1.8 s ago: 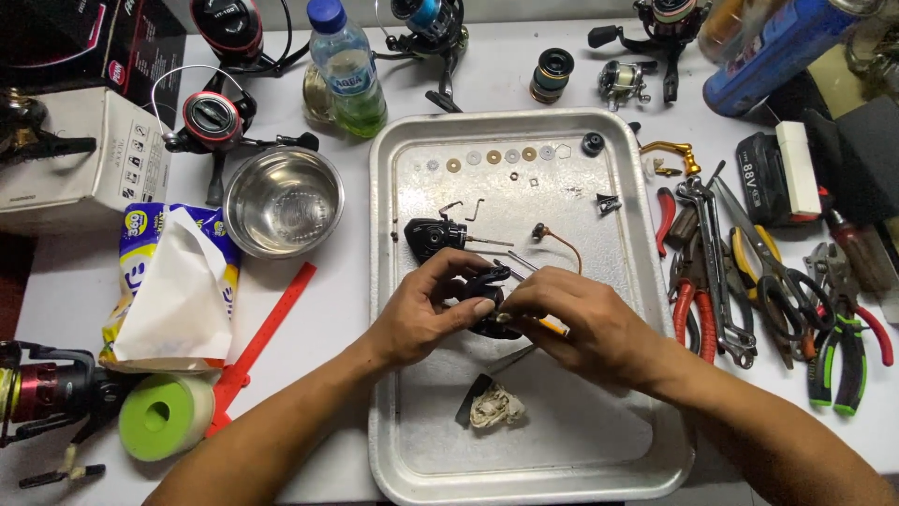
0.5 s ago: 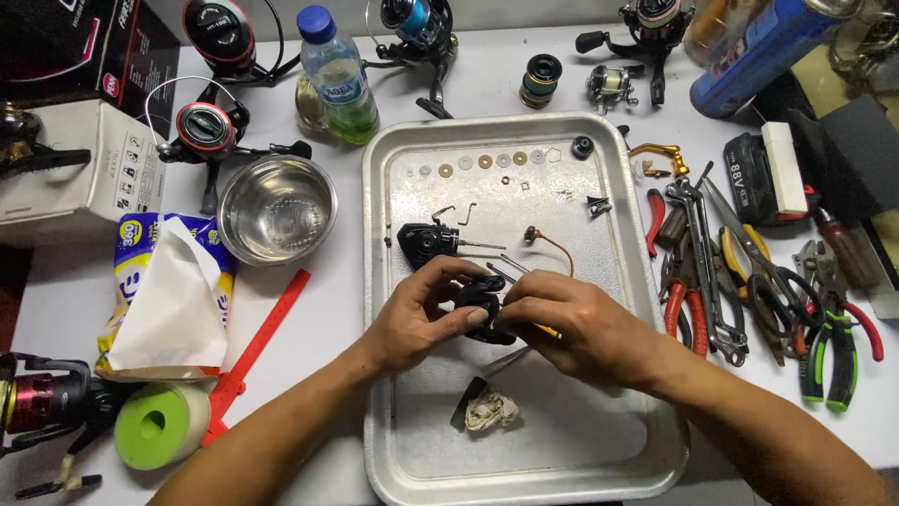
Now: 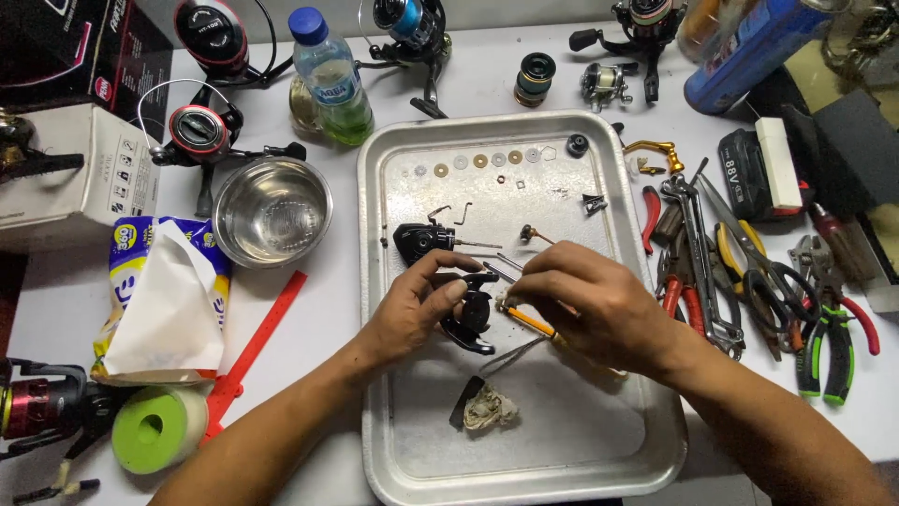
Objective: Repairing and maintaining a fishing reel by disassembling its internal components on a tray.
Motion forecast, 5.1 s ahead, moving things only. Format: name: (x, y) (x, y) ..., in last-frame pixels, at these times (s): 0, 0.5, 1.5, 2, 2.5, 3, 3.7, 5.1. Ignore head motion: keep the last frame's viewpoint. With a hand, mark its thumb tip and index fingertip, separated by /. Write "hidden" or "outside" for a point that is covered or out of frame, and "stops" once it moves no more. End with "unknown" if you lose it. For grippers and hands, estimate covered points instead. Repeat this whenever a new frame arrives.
black reel rotor: (469, 309) (474, 316) (482, 320) (482, 317) (483, 324) (478, 319) (480, 321) (487, 298)
small stained cloth scrap: (503, 302) (484, 296) hidden hidden hidden hidden hidden hidden
left hand: (464, 284)/(480, 261) (469, 284)/(487, 274) (480, 298)/(486, 290) (486, 321)/(484, 291) (489, 324)/(482, 297) (494, 337)/(479, 292) (492, 337)/(479, 296) (492, 337)/(485, 262)
right hand: (525, 290)/(511, 294) (499, 298)/(492, 298) (498, 304)/(492, 300) (499, 310)/(503, 308) (501, 318)/(501, 317) (501, 316)/(506, 316) (497, 319)/(505, 318) (518, 284)/(523, 272)

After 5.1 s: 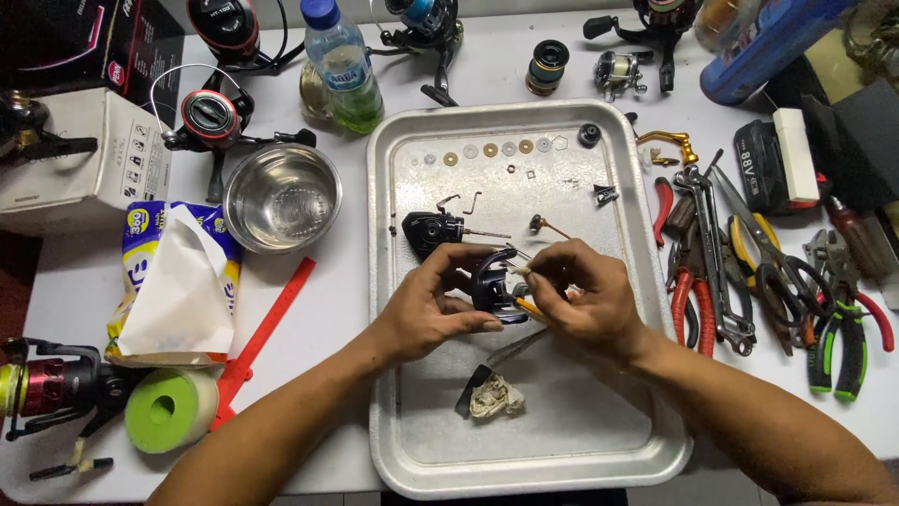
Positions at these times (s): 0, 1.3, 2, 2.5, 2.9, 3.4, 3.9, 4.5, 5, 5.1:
black reel rotor: (493, 288) (488, 296) (494, 294) (488, 290) (486, 288) (475, 285) (469, 284) (480, 300) stops
small stained cloth scrap: hidden hidden (520, 271) hidden hidden hidden hidden hidden (503, 284) (502, 290)
left hand: (499, 327)/(492, 252) (505, 336)/(503, 265) (505, 326)/(502, 267) (501, 318)/(490, 258) (497, 322)/(489, 250) (496, 315)/(488, 257) (493, 308)/(484, 256) (482, 329)/(477, 268) (488, 325)/(487, 260) (491, 337)/(485, 262)
right hand: (525, 275)/(530, 263) (502, 299)/(496, 298) (525, 267)/(521, 255) (523, 275)/(510, 264) (523, 276)/(518, 268) (505, 310)/(497, 304) (511, 319)/(494, 297) (522, 299)/(501, 286) (514, 294)/(506, 289) (512, 292)/(505, 287)

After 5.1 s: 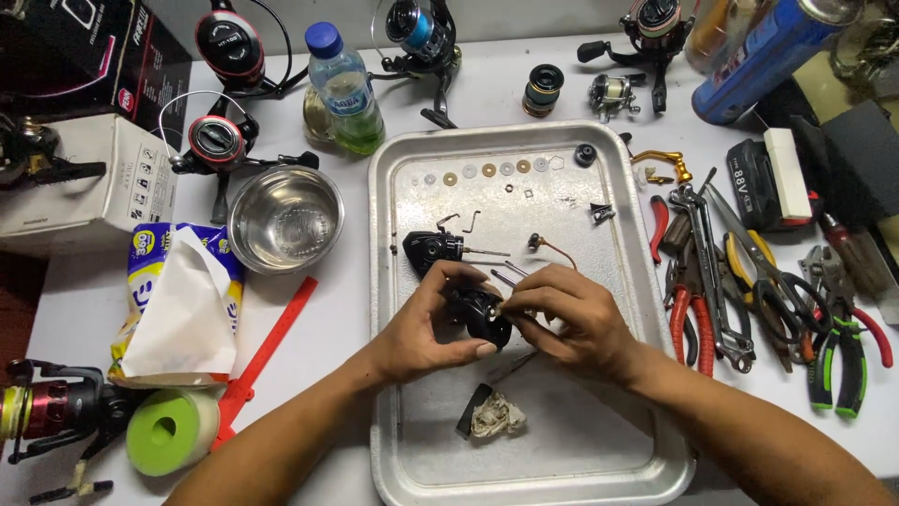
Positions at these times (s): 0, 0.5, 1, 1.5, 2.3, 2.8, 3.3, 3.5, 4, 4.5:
black reel rotor: (480, 315) (485, 321) (484, 326) (478, 318) (489, 326) (487, 328) (480, 339) (478, 330) (472, 310) (461, 309)
small stained cloth scrap: (500, 308) (502, 311) (503, 313) (505, 316) (516, 307) (518, 317) (507, 333) (503, 341) (522, 314) (526, 308)
left hand: (490, 355)/(483, 280) (497, 361)/(487, 295) (501, 357)/(500, 302) (486, 354)/(484, 286) (501, 358)/(506, 305) (499, 362)/(505, 305) (492, 374)/(497, 308) (479, 348)/(494, 296) (475, 347)/(478, 279) (430, 319)/(474, 272)
right hand: (510, 310)/(503, 305) (504, 310)/(508, 305) (507, 313)/(516, 311) (506, 315)/(511, 315) (504, 317)/(521, 316) (507, 327)/(519, 319) (508, 329)/(514, 332) (505, 335)/(513, 334) (521, 314)/(532, 316) (529, 303)/(524, 296)

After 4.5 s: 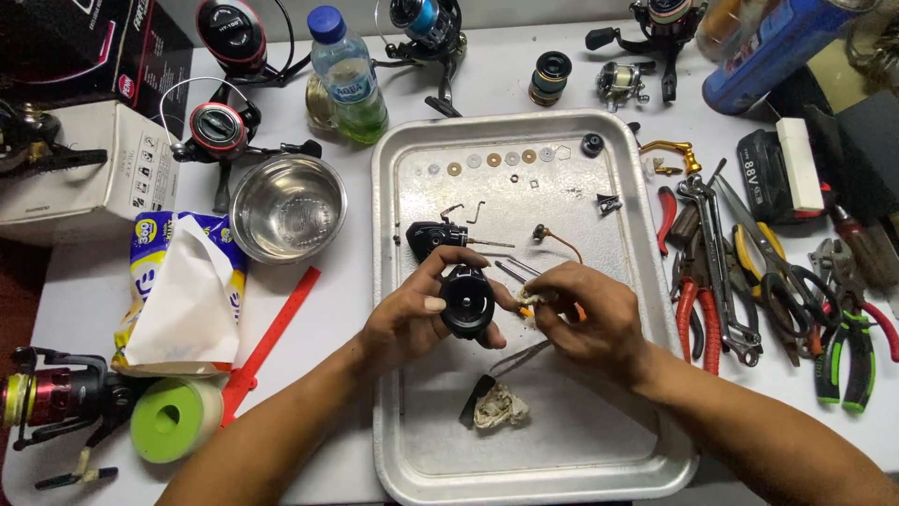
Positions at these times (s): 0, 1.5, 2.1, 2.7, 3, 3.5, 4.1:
black reel rotor: (466, 301) (500, 318) (507, 313) (470, 276) (475, 275) (518, 320) (511, 347)
small stained cloth scrap: (532, 301) hidden hidden (517, 316) (518, 300) stops
crumpled stained white rag: (499, 408) (499, 408) (499, 408) (499, 408) (499, 408) (525, 368) (527, 297)
left hand: (435, 310)/(479, 263) (507, 349)/(505, 293) (508, 344)/(501, 290) (473, 295)/(460, 257) (480, 294)/(461, 254) (510, 339)/(507, 305) (505, 367)/(497, 330)
right hand: (535, 296)/(530, 289) (512, 327)/(511, 288) (537, 311)/(518, 283) (523, 309)/(511, 290) (515, 375)/(522, 356) (556, 391)/(549, 382) (540, 292)/(523, 266)

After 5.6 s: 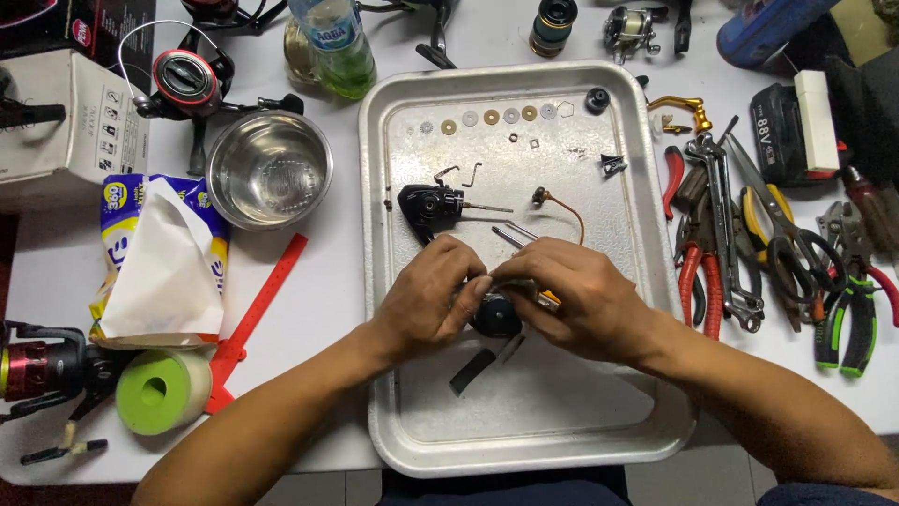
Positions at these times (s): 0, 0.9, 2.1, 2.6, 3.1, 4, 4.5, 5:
black reel rotor: (494, 316) (494, 316) (494, 316) (494, 316) (494, 316) (489, 309) (486, 305) (481, 304)
crumpled stained white rag: (508, 290) (521, 300) (513, 303) (515, 301) (523, 296) (516, 300) (525, 317) (542, 310)
left hand: (487, 281)/(480, 285) (492, 292)/(499, 283) (494, 306)/(476, 311) (495, 303)/(489, 297) (501, 306)/(483, 302) (501, 330)/(495, 294) (504, 322)/(506, 285) (495, 320)/(502, 276)
right hand: (504, 292)/(492, 280) (508, 289)/(498, 284) (498, 311)/(490, 302) (507, 297)/(493, 288) (505, 303)/(496, 292) (512, 326)/(528, 317) (525, 314)/(515, 301) (512, 307)/(499, 290)

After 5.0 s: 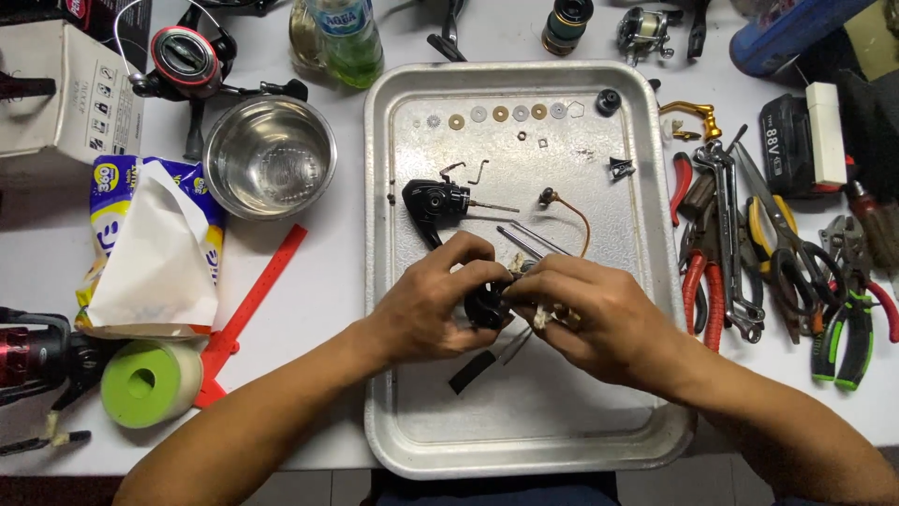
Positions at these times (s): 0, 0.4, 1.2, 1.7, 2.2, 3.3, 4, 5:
black reel rotor: (486, 305) (492, 309) (492, 295) (483, 296) (485, 285) (485, 287) (486, 306) (484, 312)
crumpled stained white rag: (549, 315) (537, 298) (537, 285) (514, 295) (530, 282) (544, 291) hidden (516, 294)
left hand: (498, 322)/(508, 278) (501, 312)/(511, 274) (506, 311)/(515, 266) (510, 334)/(511, 270) (503, 332)/(498, 248) (506, 321)/(496, 255) (479, 265)/(500, 278) (466, 251)/(503, 300)
right hand: (518, 310)/(506, 292) (518, 308)/(512, 290) (521, 303)/(518, 292) (513, 320)/(514, 321) (516, 299)/(512, 292) (510, 303)/(503, 298) (501, 310)/(503, 311) (501, 320)/(501, 325)

